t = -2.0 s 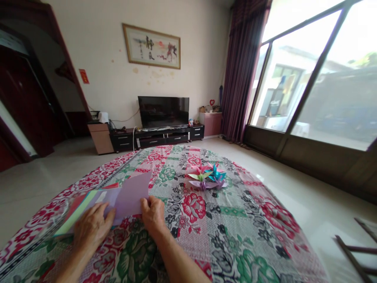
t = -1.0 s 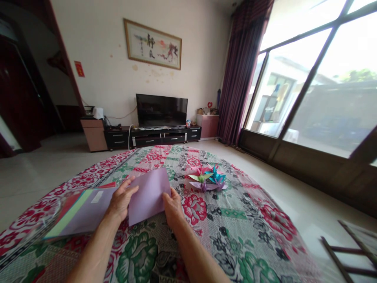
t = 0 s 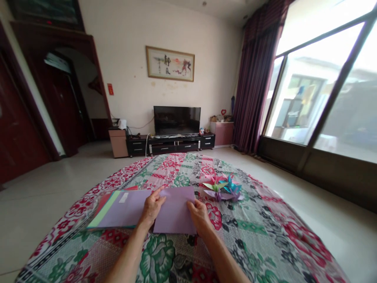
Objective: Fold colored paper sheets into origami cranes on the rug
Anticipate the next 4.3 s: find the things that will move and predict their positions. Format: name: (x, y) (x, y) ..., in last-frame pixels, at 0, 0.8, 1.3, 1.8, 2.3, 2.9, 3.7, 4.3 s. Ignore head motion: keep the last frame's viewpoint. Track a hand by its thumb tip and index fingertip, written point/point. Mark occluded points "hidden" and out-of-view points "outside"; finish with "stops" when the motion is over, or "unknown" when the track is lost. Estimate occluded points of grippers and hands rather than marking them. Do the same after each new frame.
purple square paper sheet: (175, 210) (178, 208) (178, 206) (179, 203) (179, 203) (181, 200) (177, 192) (178, 194)
left hand: (166, 196)/(163, 188) (170, 203)/(172, 195) (168, 201)/(171, 196) (167, 197)/(168, 190) (165, 195)/(165, 187) (164, 196)/(164, 186) (164, 198)/(165, 198) (167, 195)/(166, 201)
right hand: (188, 202)/(185, 204) (186, 207)/(189, 195) (191, 208)/(191, 192) (193, 205)/(188, 195) (195, 202)/(191, 195) (196, 201)/(193, 194) (195, 206)/(189, 194) (190, 197)/(189, 203)

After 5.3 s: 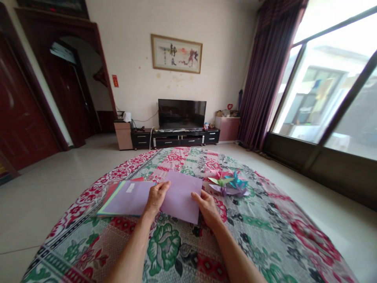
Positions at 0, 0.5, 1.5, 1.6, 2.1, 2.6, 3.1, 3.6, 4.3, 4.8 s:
purple square paper sheet: (181, 197) (183, 197) (182, 196) (182, 195) (183, 196) (183, 196) (183, 194) (183, 193) (192, 185) (187, 192)
left hand: (170, 183)/(165, 193) (175, 190)/(175, 191) (173, 187)/(171, 191) (173, 186)/(171, 191) (174, 188)/(172, 192) (173, 188)/(171, 192) (173, 188)/(171, 191) (174, 187)/(173, 189) (174, 194)/(184, 181) (175, 196)/(179, 195)
right hand: (194, 193)/(190, 191) (193, 191)/(191, 192) (194, 191)/(191, 193) (194, 192)/(192, 193) (193, 193)/(191, 191) (195, 191)/(192, 193) (195, 191)/(193, 193) (195, 192)/(193, 193) (198, 192)/(199, 188) (201, 191)/(200, 182)

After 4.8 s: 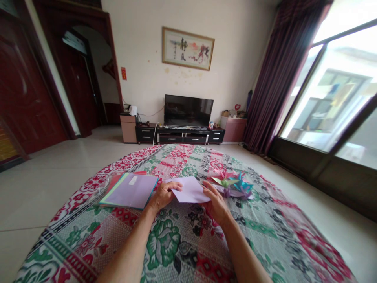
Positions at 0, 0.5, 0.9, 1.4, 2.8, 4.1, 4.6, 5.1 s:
purple square paper sheet: (190, 190) (186, 186) (186, 186) (190, 183) (189, 187) (189, 188) (193, 191) (191, 198)
left hand: (177, 192)/(182, 192) (174, 187)/(177, 189) (176, 187)/(174, 192) (177, 189)/(176, 187) (178, 187)/(170, 193) (173, 178)/(173, 180) (169, 188)/(177, 172) (174, 195)/(186, 191)
right hand: (204, 190)/(204, 181) (199, 199)/(198, 192) (200, 194)/(198, 192) (204, 190)/(204, 189) (199, 193)/(199, 197) (211, 187)/(197, 185) (202, 189)/(203, 185) (202, 194)/(209, 186)

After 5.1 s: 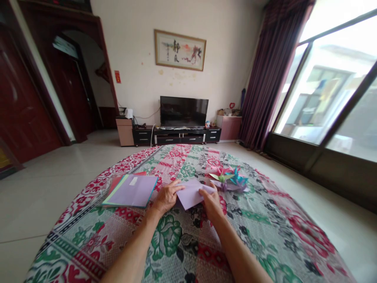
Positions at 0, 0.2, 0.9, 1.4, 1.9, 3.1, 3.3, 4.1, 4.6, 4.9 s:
left hand: (174, 192)/(185, 188) (177, 199)/(187, 196) (181, 193)/(182, 183) (184, 194)/(186, 188) (182, 195)/(186, 188) (185, 181)/(186, 185) (185, 183)/(187, 184) stops
right hand: (201, 189)/(207, 181) (205, 196)/(217, 185) (202, 200)/(204, 208) (203, 197)/(205, 188) (199, 195)/(201, 194) (195, 188)/(194, 188) (195, 188)/(193, 187) (196, 185)/(195, 188) (192, 188)/(191, 190) (191, 188)/(192, 192)

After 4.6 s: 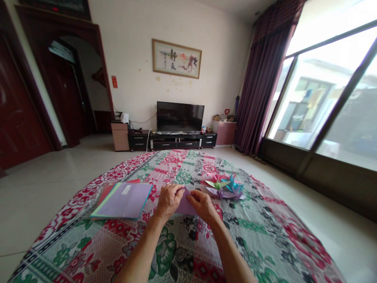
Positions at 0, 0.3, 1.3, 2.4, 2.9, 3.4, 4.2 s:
purple square paper sheet: (186, 203) (185, 203) (180, 192) (179, 191) (182, 193) (185, 201) (188, 190)
left hand: (183, 189)/(184, 188) (182, 189)/(184, 191) (168, 181)/(172, 182) (166, 181)/(169, 183) (173, 182)/(175, 183) (181, 187)/(185, 189) (185, 191)/(183, 192)
right hand: (187, 197)/(186, 199) (187, 197)/(187, 201) (194, 195)/(191, 193) (199, 193)/(196, 193) (197, 189)/(198, 183) (189, 192)/(186, 196) (197, 186)/(194, 186)

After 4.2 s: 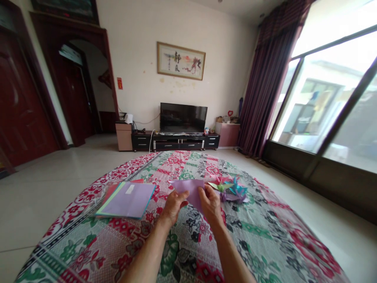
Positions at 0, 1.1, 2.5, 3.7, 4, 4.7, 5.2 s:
left hand: (188, 192)/(186, 193) (172, 186)/(171, 185) (170, 184)/(171, 187) (181, 189)/(180, 194) (176, 186)/(175, 190) (168, 184)/(168, 187) (168, 184)/(167, 186)
right hand: (200, 188)/(197, 187) (198, 193)/(197, 191) (199, 193)/(195, 194) stops

